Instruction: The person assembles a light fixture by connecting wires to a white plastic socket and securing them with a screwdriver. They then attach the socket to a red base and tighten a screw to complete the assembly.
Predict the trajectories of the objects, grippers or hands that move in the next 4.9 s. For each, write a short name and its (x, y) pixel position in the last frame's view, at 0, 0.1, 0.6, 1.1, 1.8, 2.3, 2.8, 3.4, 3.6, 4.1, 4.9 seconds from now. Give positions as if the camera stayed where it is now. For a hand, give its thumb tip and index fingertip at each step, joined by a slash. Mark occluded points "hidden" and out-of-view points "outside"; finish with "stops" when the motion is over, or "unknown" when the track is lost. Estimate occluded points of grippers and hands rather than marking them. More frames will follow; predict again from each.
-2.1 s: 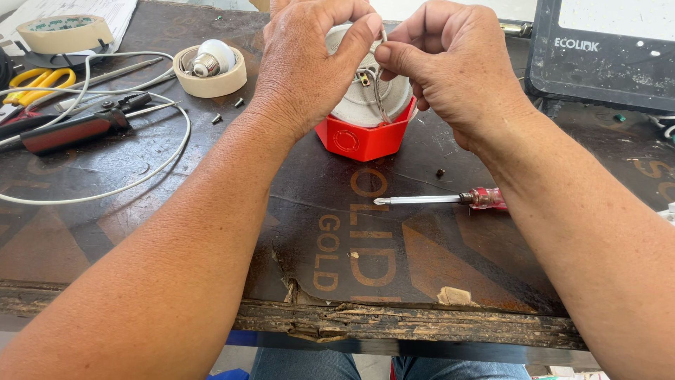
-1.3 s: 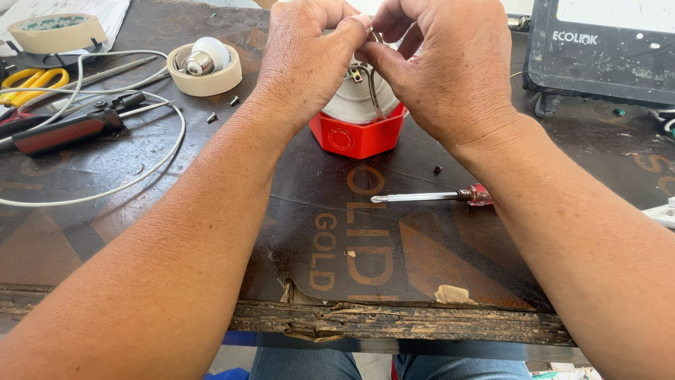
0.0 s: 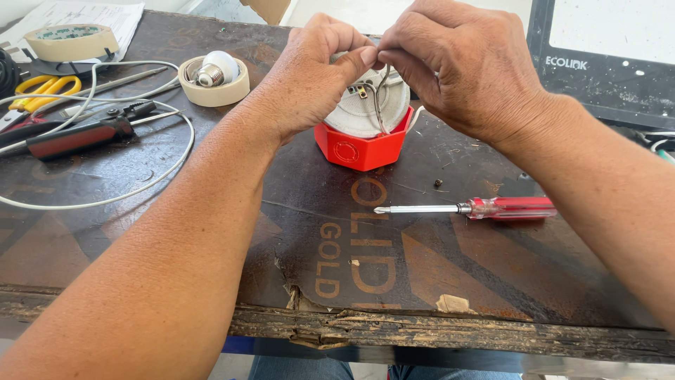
white round lamp socket: (366, 94) (366, 96) (374, 94) (373, 98) (373, 99) (375, 97) (379, 101) (391, 106) (390, 102) (384, 102) (389, 104)
white two-core power cord: (380, 118) (380, 121) (377, 119) (383, 125) (393, 124) (392, 122) (399, 126) (408, 129) (413, 129) stops
left hand: (373, 52)/(368, 60) (375, 57)/(369, 61) (384, 70)/(377, 64) (371, 68)/(359, 66) (370, 69)/(362, 68) (379, 62)/(370, 64) (387, 79)/(377, 71) (384, 80)/(381, 83) (387, 69)/(378, 64) (387, 67)/(388, 71) (399, 68)/(383, 70)
right hand: (390, 60)/(395, 50) (395, 63)/(398, 53) (403, 60)/(410, 63) (411, 39)/(410, 50) (381, 60)/(395, 52) (390, 61)/(395, 53) (398, 68)/(398, 65) (388, 76)/(396, 92) (402, 63)/(402, 69) (406, 68)/(407, 64) (411, 60)/(412, 62)

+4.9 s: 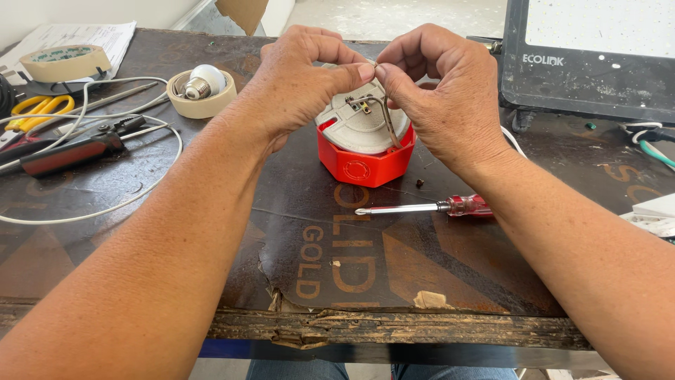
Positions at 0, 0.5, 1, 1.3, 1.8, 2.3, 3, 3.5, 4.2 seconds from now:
white round lamp socket: (364, 109) (371, 110) (371, 114) (369, 114) (369, 114) (364, 110) (358, 53) (343, 50) (349, 52)
white two-core power cord: (391, 131) (388, 133) (390, 137) (390, 135) (389, 136) (390, 135) (380, 118) (370, 114) (381, 116)
left hand: (372, 74)/(359, 76) (370, 88)/(362, 81) (379, 80)/(376, 72) (374, 88)/(361, 91) (379, 79)/(368, 79) (367, 61)/(330, 67) (333, 7)/(341, 21) (317, 18)/(334, 34) (362, 51)/(344, 35)
right hand: (382, 66)/(384, 68) (387, 76)/(392, 80) (390, 80)/(391, 89) (393, 79)/(391, 88) (393, 77)/(391, 83) (388, 72)/(389, 78) (388, 49)/(389, 53) (362, 41)/(369, 38) (376, 51)/(390, 49)

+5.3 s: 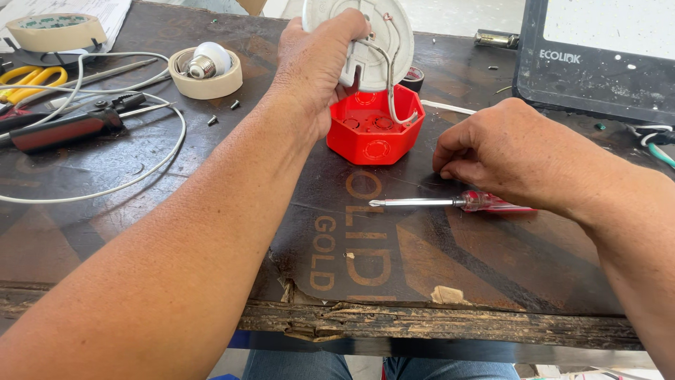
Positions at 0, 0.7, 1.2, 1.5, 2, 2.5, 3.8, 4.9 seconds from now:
white round lamp socket: (364, 35) (373, 44) (375, 46) (378, 48) (382, 52) (382, 47) (376, 40) (379, 44)
small dark terminal screw: hidden (408, 25) (405, 35) (404, 39) (406, 48) (406, 46) (415, 32) (418, 41)
white two-core power cord: (391, 101) (398, 111) stops
left hand: (365, 28)/(347, 15) (390, 31)/(353, 18) (395, 33)/(354, 19) (391, 34)/(350, 16) (395, 38)/(353, 18) (398, 37)/(353, 20) (400, 32)/(350, 25) (407, 36)/(354, 25)
right hand: (453, 173)/(444, 168) (423, 27)/(425, 14) (421, 39)/(424, 31) (414, 41)/(418, 34) (420, 45)/(418, 41) (420, 48)/(424, 38) (433, 24)/(431, 24) (428, 35)/(433, 28)

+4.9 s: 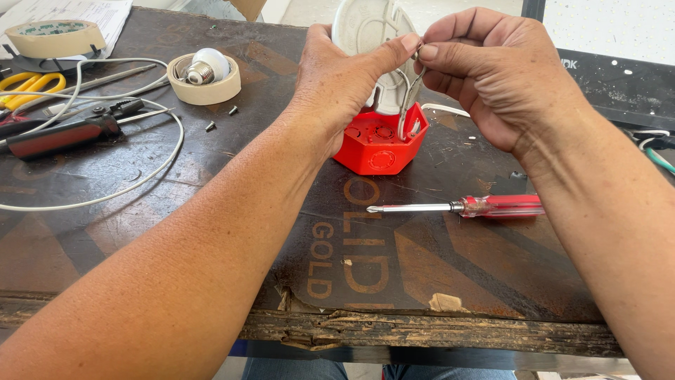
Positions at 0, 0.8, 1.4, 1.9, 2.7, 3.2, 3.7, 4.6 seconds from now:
white round lamp socket: (380, 53) (350, 29) (398, 23) (359, 25) (345, 57) (366, 58) (381, 101) (380, 109)
red octagonal junction box: (379, 140) (379, 140) (384, 117) (381, 105) (381, 149) stops
small dark terminal screw: (418, 50) hidden hidden (370, 162) hidden hidden hidden (383, 57)
white two-core power cord: (402, 120) (388, 93) (377, 39) (392, 70) (399, 91) (411, 97) (432, 100) (419, 104)
left hand: (407, 45)/(355, 33) (314, 2)/(323, 11) outside outside (322, 21)/(324, 24) (336, 19)/(329, 35) (338, 85)/(320, 69) (378, 67)/(373, 61)
right hand: (428, 45)/(433, 37) (422, 136)/(432, 115) (440, 69)/(453, 98) (411, 111)/(409, 116) (387, 173)/(386, 161) (444, 61)/(440, 68) (444, 67)/(440, 66) (393, 58)/(395, 44)

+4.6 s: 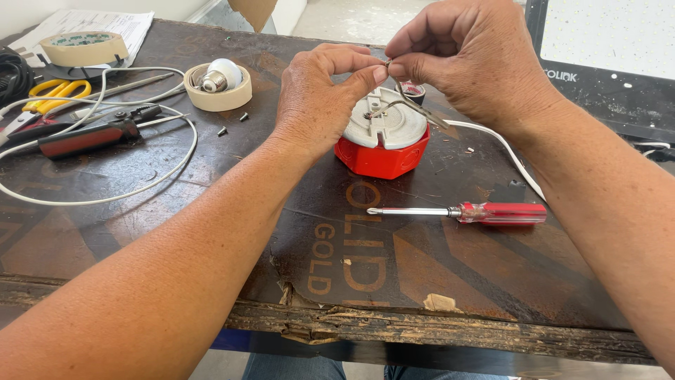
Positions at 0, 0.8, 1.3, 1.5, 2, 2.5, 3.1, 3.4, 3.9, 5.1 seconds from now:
small dark terminal screw: (387, 65) (389, 64) (388, 64) (387, 64) hidden hidden (392, 76) (390, 71) (386, 70) (386, 87)
white two-core power cord: (422, 110) (421, 108) (425, 109) (426, 108) (423, 122) (424, 122) (429, 126) (426, 121) (422, 116) (423, 126)
left hand: (383, 74)/(378, 69) (387, 71)/(379, 68) (383, 68)/(379, 71) (383, 72)/(379, 74) (397, 72)/(392, 74) (387, 79)/(383, 77) (387, 80)/(383, 78) (383, 75)/(379, 76) (379, 72)/(382, 78) (381, 97)/(375, 96)
right hand: (396, 66)/(398, 54) (395, 64)/(396, 60) (397, 66)/(397, 62) (395, 67)/(395, 61) (411, 66)/(410, 72) (399, 73)/(393, 71) (401, 84)/(400, 76) (398, 77)/(400, 67) (394, 75)/(400, 69) (395, 88)/(391, 83)

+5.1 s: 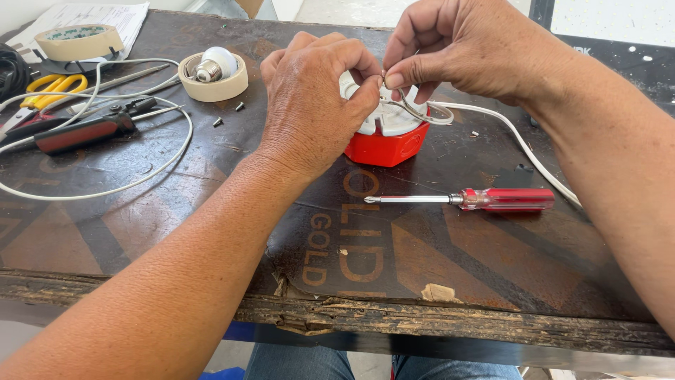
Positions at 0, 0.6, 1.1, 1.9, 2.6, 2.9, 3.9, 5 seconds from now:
left hand: (377, 87)/(371, 86) (372, 87)/(357, 92) (377, 78)/(363, 80) (385, 78)/(375, 73) (380, 83)/(368, 84) (379, 85)/(371, 85) (373, 90)/(356, 90) (377, 86)/(362, 87)
right hand: (392, 77)/(389, 71) (383, 79)/(386, 77) (379, 70)/(382, 67) (402, 71)/(395, 68) (393, 76)/(387, 74) stops

